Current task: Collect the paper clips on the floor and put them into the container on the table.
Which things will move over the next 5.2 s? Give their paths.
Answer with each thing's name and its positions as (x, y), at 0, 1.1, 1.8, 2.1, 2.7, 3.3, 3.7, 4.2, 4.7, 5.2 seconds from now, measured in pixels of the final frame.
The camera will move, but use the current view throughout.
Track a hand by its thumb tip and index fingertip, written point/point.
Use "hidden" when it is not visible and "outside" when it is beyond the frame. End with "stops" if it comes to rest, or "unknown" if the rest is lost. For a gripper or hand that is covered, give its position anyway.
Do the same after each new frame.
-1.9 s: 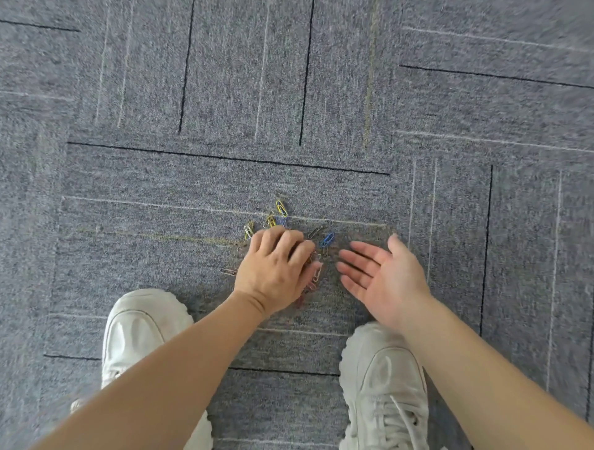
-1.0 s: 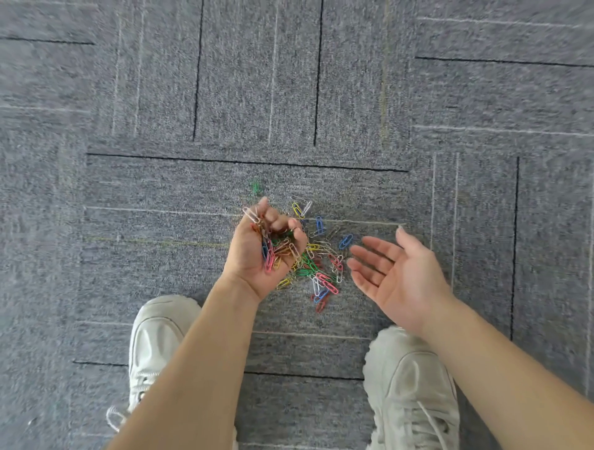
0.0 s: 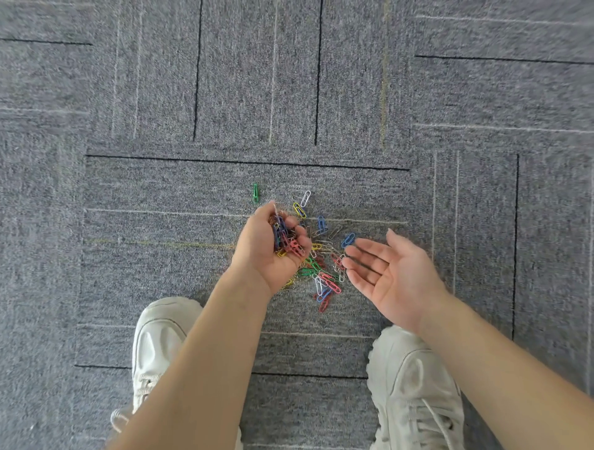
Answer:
bunch of colored paper clips: (286, 238) (351, 262) (366, 249) (381, 250) (373, 250) (378, 251) (375, 256) (380, 259) (381, 256) (380, 249)
bunch of colored paper clips: (320, 272) (320, 272) (320, 272) (320, 272) (320, 272) (320, 272) (340, 262) (347, 257) (336, 262) (336, 262)
left hand: (279, 206)/(286, 216) (328, 223)/(346, 212) (352, 230)/(361, 220) (308, 215)/(310, 220) (290, 233)/(291, 234) (319, 256)/(291, 208) (341, 281)/(320, 226) (332, 265)/(317, 260) (312, 214)/(309, 249) (293, 213)/(304, 215)
right hand: (386, 233)/(356, 245) (352, 241)/(334, 237) (371, 219)/(351, 224) (374, 220)/(373, 231) (368, 221)/(372, 227) (373, 221)/(361, 221) (403, 204)/(350, 235) (420, 203)/(358, 238) (420, 205)/(359, 233) (415, 201)/(360, 224)

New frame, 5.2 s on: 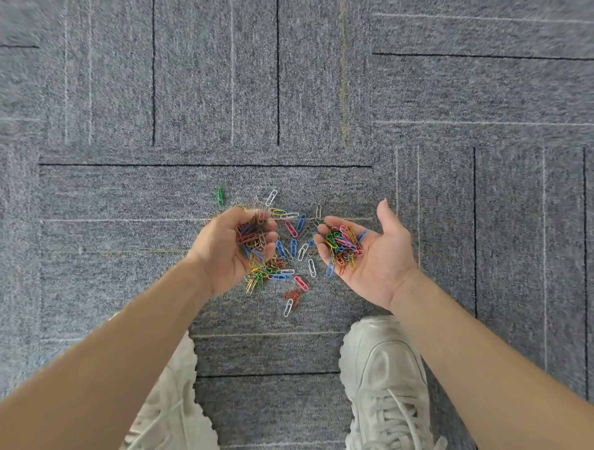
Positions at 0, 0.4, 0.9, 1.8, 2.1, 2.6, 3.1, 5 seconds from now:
bunch of colored paper clips: (344, 246) (344, 246) (343, 246) (340, 253) (344, 248) (333, 259) (321, 199) hidden
left hand: (257, 214)/(269, 216) (256, 219)/(262, 221) (266, 246)/(285, 234) (297, 195)/(329, 217) (292, 198)/(337, 216) (243, 197)/(274, 215) (129, 199)/(150, 213) unknown
right hand: (377, 197)/(323, 223) (371, 200)/(322, 223) (373, 201)/(323, 223) (369, 206)/(318, 224) (350, 224)/(324, 220) (331, 239)/(324, 235) (310, 173)/(297, 161) unknown

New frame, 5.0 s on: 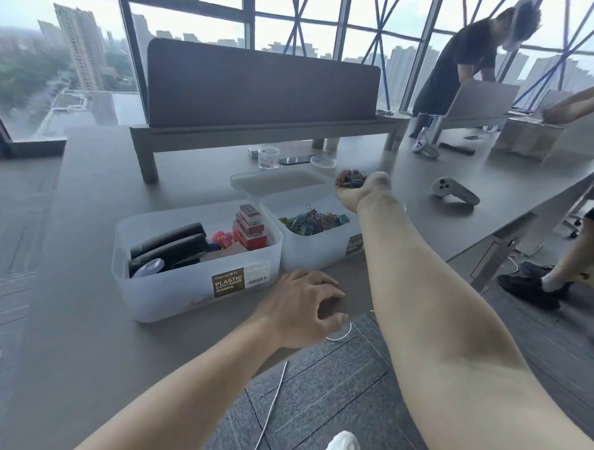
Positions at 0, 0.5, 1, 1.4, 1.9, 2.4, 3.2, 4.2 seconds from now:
left hand: (349, 313)/(344, 289) (400, 280)/(397, 267) (407, 274)/(403, 260) (404, 274)/(402, 265) (408, 287)/(404, 289) (407, 285)/(401, 262) outside outside

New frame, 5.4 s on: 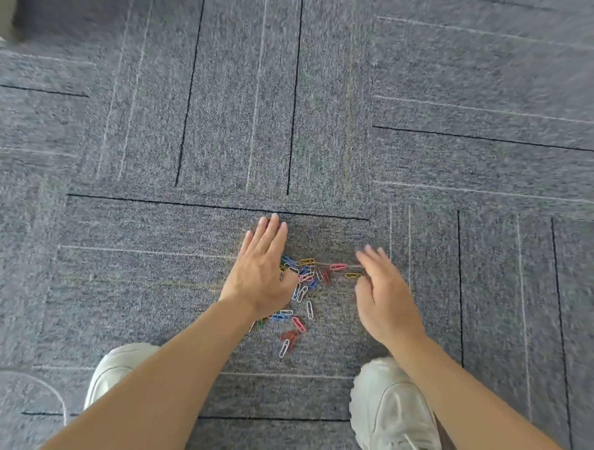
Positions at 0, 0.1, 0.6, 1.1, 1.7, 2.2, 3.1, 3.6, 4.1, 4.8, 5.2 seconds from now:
bunch of colored paper clips: (302, 286) (302, 285) (287, 295) (275, 301) (290, 293) (290, 297) (266, 267) (229, 272) (187, 302) (191, 301) (184, 304)
small bunch of colored paper clips: hidden hidden hidden hidden hidden hidden (303, 293) (303, 293) (240, 300) (234, 282) (232, 283)
left hand: (290, 263)/(280, 214) (294, 269)/(289, 222) (276, 292)/(272, 245) (254, 317)/(243, 276) (311, 308)/(311, 276) (312, 268)/(292, 289) (269, 238)/(277, 248) (244, 243)/(237, 265) (199, 269)/(192, 289) (205, 268)/(196, 287) (200, 269)/(192, 287)
right hand: (363, 272)/(356, 248) (352, 281)/(358, 246) (341, 280)/(329, 248) (349, 286)/(346, 267) (378, 275)/(362, 269) (376, 289)/(360, 283) (370, 271)/(358, 259) (351, 255)/(363, 237) (247, 319)/(246, 263) (233, 306)/(236, 272) (233, 300)/(249, 292)

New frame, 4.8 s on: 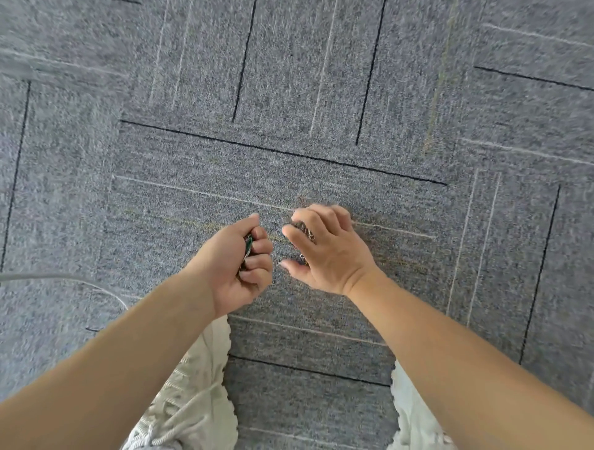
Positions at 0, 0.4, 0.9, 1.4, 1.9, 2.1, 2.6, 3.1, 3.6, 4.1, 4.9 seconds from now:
bunch of colored paper clips: (247, 250) (240, 252) (244, 255) (248, 259) (244, 260) (250, 257) (264, 257) (268, 259) (268, 259) (276, 259) (276, 261)
small bunch of colored paper clips: (304, 237) (304, 238) (303, 240) (316, 218) (340, 179) (354, 207) (366, 225) (378, 241) (388, 255) (374, 209) (395, 214)
left hand: (262, 217)/(256, 236) (257, 217)/(252, 236) (261, 218)/(254, 239) (264, 222)/(258, 241) (262, 223)/(255, 243) (266, 223)/(259, 242) (281, 223)/(274, 243) (284, 224)/(278, 243) (285, 225)/(279, 244) (290, 226)/(286, 244) (290, 229)/(287, 250)
right hand: (284, 260)/(290, 225) (285, 254)/(303, 248) (288, 245)/(306, 229) (281, 228)/(311, 236) (350, 157)/(361, 185) (356, 180)/(361, 195) (372, 175)/(373, 219) (318, 229)/(339, 236) (353, 241)/(351, 256) (339, 209)/(336, 202) (356, 209)/(354, 223)

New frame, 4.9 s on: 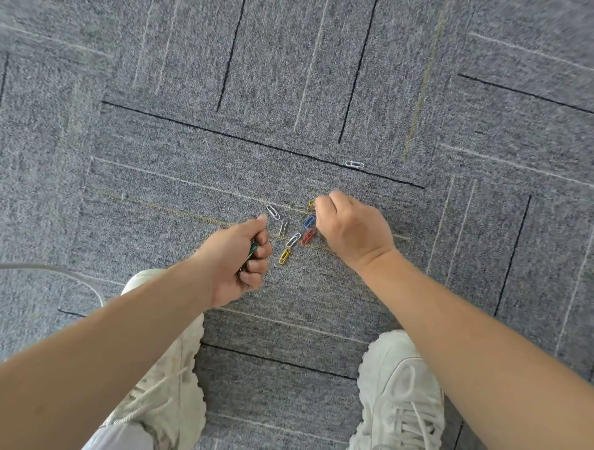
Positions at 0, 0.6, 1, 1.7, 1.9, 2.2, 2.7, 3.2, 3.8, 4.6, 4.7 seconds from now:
bunch of colored paper clips: (251, 252) (251, 252) (250, 251) (244, 236) (253, 241) (283, 244) (282, 231) (243, 228) (235, 241) (215, 251) (204, 253)
small bunch of colored paper clips: (346, 214) (357, 220) (362, 214) (356, 240) (346, 231) (289, 233) hidden hidden hidden hidden hidden
white paper clip: (355, 164) (355, 164) (355, 164) (355, 164) (355, 164) (355, 164) (355, 164) (344, 173) (332, 213) (288, 213) hidden
left hand: (268, 222)/(261, 242) (269, 221)/(263, 239) (268, 221)/(262, 239) (256, 201)/(251, 225) (253, 202)/(262, 220) (294, 210)/(311, 224) (283, 201)/(290, 214) (251, 197)/(251, 210) (248, 208)/(240, 227) (233, 217)/(222, 236) (221, 220)/(210, 238)
right hand: (335, 206)/(331, 220) (350, 209)/(358, 202) (370, 206)/(359, 198) (355, 204)/(357, 226) (357, 188)/(347, 212) (299, 188)/(278, 222) (383, 173)/(341, 178) (348, 173)/(350, 163) (328, 214)/(331, 206) (286, 219)/(284, 193) (264, 208)/(256, 200)

